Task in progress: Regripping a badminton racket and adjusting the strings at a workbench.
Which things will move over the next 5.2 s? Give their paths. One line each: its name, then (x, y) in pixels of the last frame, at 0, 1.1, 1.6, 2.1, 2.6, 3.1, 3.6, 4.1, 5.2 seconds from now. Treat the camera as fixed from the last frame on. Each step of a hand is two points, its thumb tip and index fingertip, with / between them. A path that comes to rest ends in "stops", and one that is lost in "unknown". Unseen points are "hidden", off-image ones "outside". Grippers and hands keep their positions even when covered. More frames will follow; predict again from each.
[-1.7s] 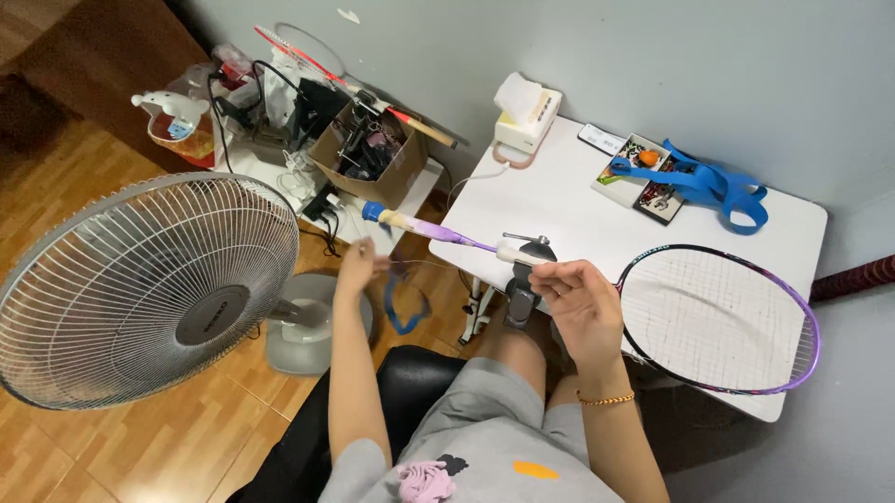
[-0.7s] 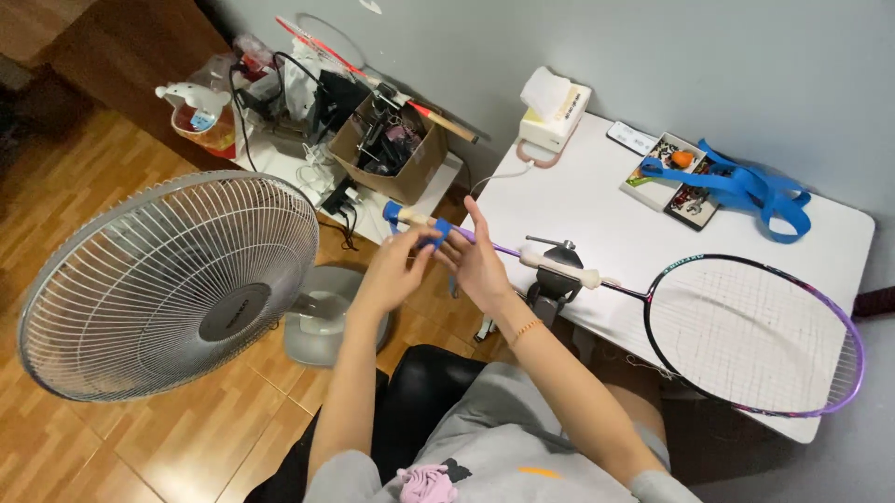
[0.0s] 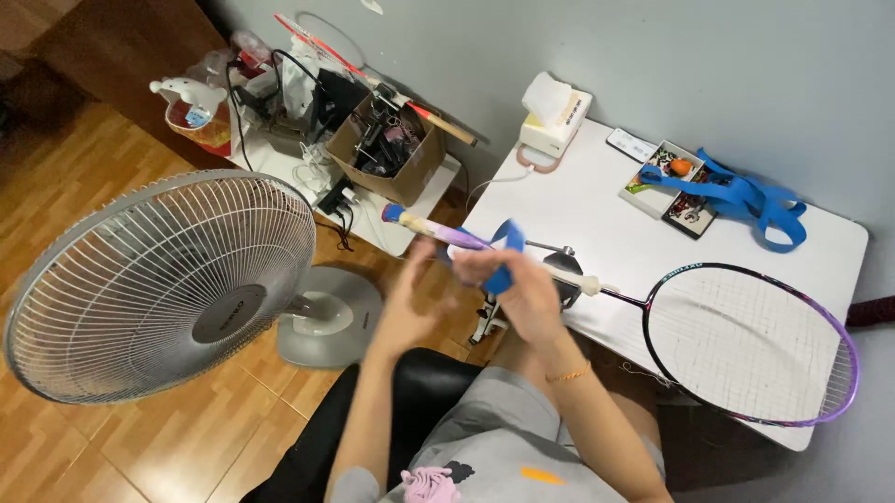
blue grip tape strip: (496, 258) (574, 263) (785, 147) (768, 56) outside (765, 192) (790, 163) (814, 192) (806, 202)
left hand: (454, 300)/(429, 244) (432, 297)/(447, 302) (884, 88)/outside outside/(642, 24) (752, 178)/(782, 173) outside (844, 87)/(882, 64) (737, 195)/(780, 148) (796, 202)/(777, 209)
right hand: (526, 253)/(481, 256) (731, 203)/(674, 171) (732, 214)/(787, 148) outside outside (849, 191)/outside (807, 221)/(787, 211) outside (865, 231)/(842, 210)

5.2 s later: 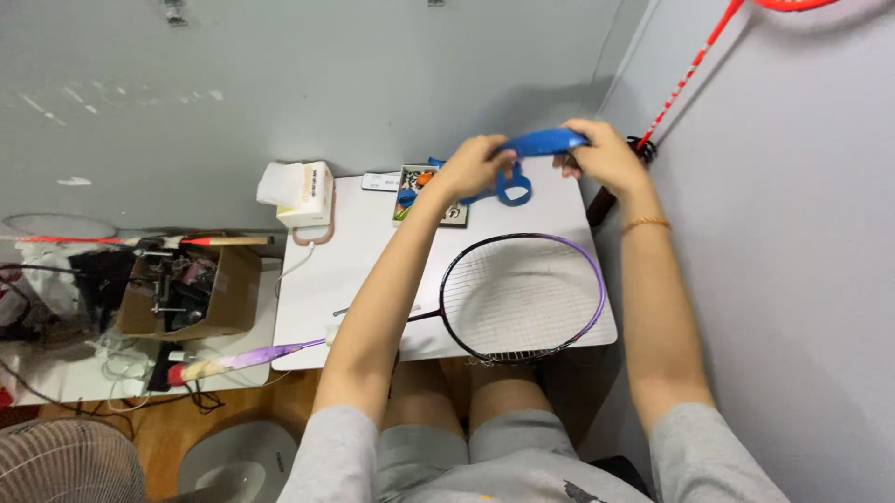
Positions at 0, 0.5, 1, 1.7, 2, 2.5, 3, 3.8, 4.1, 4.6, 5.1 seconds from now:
blue grip tape strip: (538, 144) (509, 160) stops
thin white racket string: hidden hidden (466, 246) (462, 241) (463, 234) (460, 220) (461, 207) (421, 221) (428, 200) (471, 200) (415, 203)
left hand: (516, 154)/(512, 164) (483, 190)/(478, 180) (463, 235)/(467, 237) (461, 240)/(462, 247) (463, 230)/(466, 242) (456, 216)/(461, 222) (450, 210)/(452, 203) (382, 188)/(395, 190) (380, 187)/(397, 189) (469, 221)/(469, 211) (379, 165)/(385, 157)
right hand: (573, 151)/(551, 144) (535, 185)/(552, 151) (527, 208)/(517, 207) (476, 226)/(477, 222) (463, 234)/(472, 230) (462, 231)/(468, 227) (459, 206)/(462, 213) (433, 236)/(443, 244) (449, 198)/(461, 220) (479, 168)/(473, 191) (445, 216)/(440, 212)

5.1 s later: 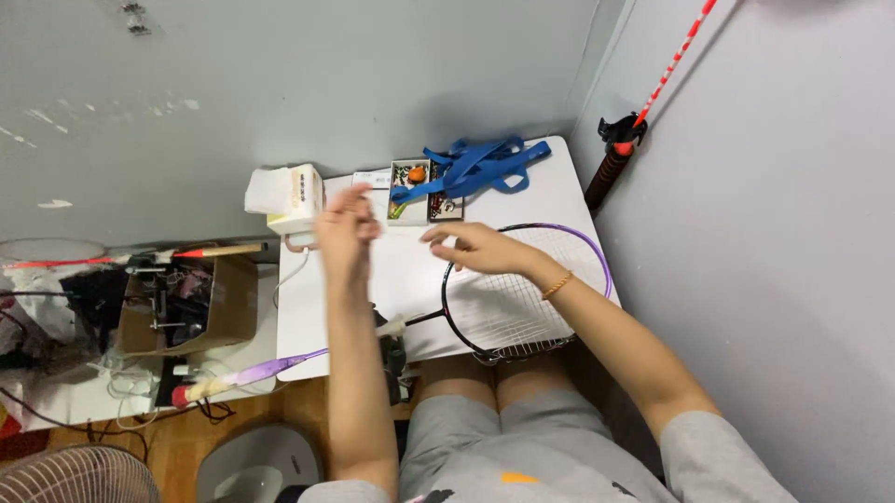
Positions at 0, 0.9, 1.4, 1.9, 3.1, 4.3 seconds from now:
thin white racket string: (403, 233) (421, 260) (511, 366) (530, 366) (531, 379) (513, 402)
left hand: (363, 198)/(368, 189) (410, 250)/(394, 226) (498, 372)/(503, 367) (521, 366)/(527, 373) (528, 412)/(540, 418) (511, 458)/(504, 463)
right hand: (435, 245)/(430, 240) (525, 302)/(521, 298) (522, 359)/(514, 363) (537, 366)/(535, 375) (527, 433)/(514, 418) (536, 403)/(510, 383)

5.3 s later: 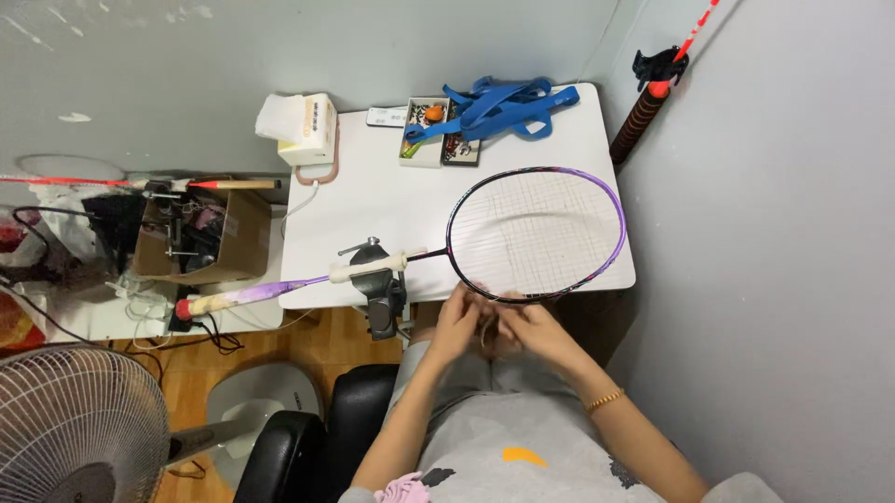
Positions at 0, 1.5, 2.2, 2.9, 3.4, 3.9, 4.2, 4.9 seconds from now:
purple and black badminton racket: (447, 251) (447, 251) (440, 259) stops
thin white racket string: (488, 319) (467, 190) (477, 186) (488, 199) (477, 189) (473, 174) (485, 171) (496, 164)
left hand: (479, 300)/(485, 292) (454, 182)/(461, 182) (468, 193)/(469, 191) (478, 203)/(481, 204) (474, 182)/(477, 187) (470, 180)/(472, 184) (475, 185)/(474, 178) (488, 195)/(487, 190)
right hand: (495, 313)/(491, 309) (475, 186)/(475, 184) (480, 178)/(482, 179) (492, 187)/(494, 195) (479, 196)/(484, 198) (482, 167)/(480, 170) (484, 170)/(486, 171) (501, 142)/(497, 144)

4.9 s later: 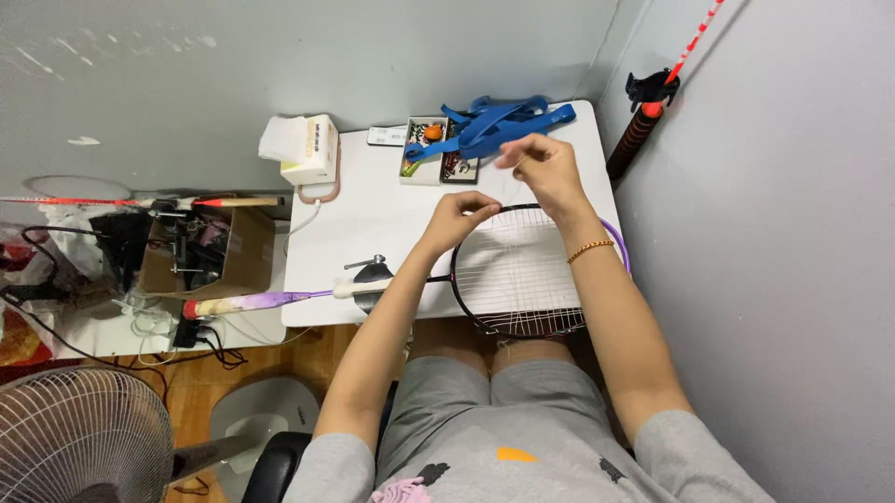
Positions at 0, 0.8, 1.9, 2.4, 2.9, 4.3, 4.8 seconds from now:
thin white racket string: (503, 179) (396, 141) (481, 168) (424, 236) (529, 333) (519, 380) (519, 357)
left hand: (495, 209)/(494, 204) (305, 81)/(316, 71) (487, 212)/(489, 181) (388, 171)/(407, 175) (440, 270)/(451, 277) (518, 430)/(531, 441) (511, 362)/(523, 352)
right hand: (508, 158)/(504, 160) (460, 183)/(460, 190) (500, 101)/(487, 122) (517, 262)/(513, 267) (533, 330)/(521, 342) (531, 336)/(512, 343) (516, 422)/(509, 426)

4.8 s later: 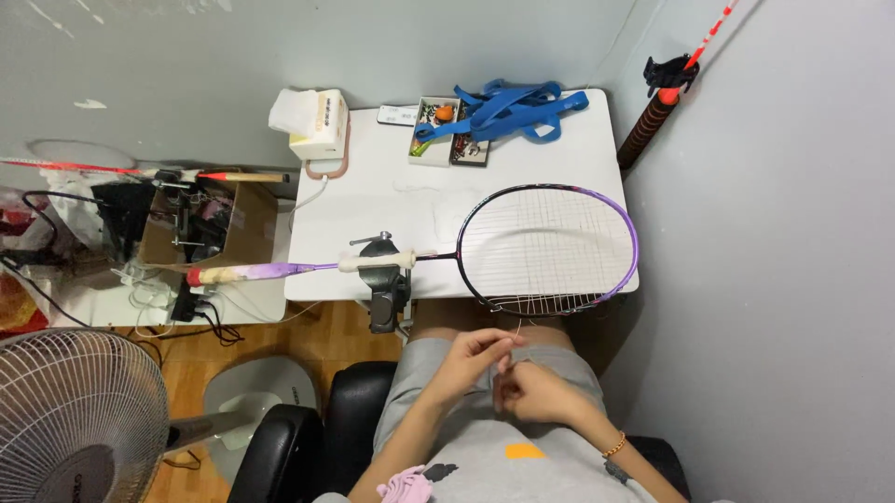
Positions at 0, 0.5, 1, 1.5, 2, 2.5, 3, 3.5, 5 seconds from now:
thin white racket string: (515, 342) (504, 343) (509, 345) (510, 341) (504, 346) (531, 337) (532, 325) (500, 199) (497, 201)
left hand: (507, 347)/(519, 338) (477, 369)/(478, 374) (488, 379)/(505, 368) (493, 336)/(490, 315) (480, 375)/(483, 383) (418, 348)/(419, 348) (447, 382)/(449, 381) (451, 234)/(474, 229) (473, 184)/(484, 177)
right hand: (510, 407)/(503, 411) (524, 326)/(531, 345) (515, 345)/(500, 336) (503, 376)/(518, 382) (528, 327)/(511, 335) (544, 412)/(570, 428) (537, 247)/(540, 236) (500, 198)/(505, 193) (501, 206)/(512, 198)

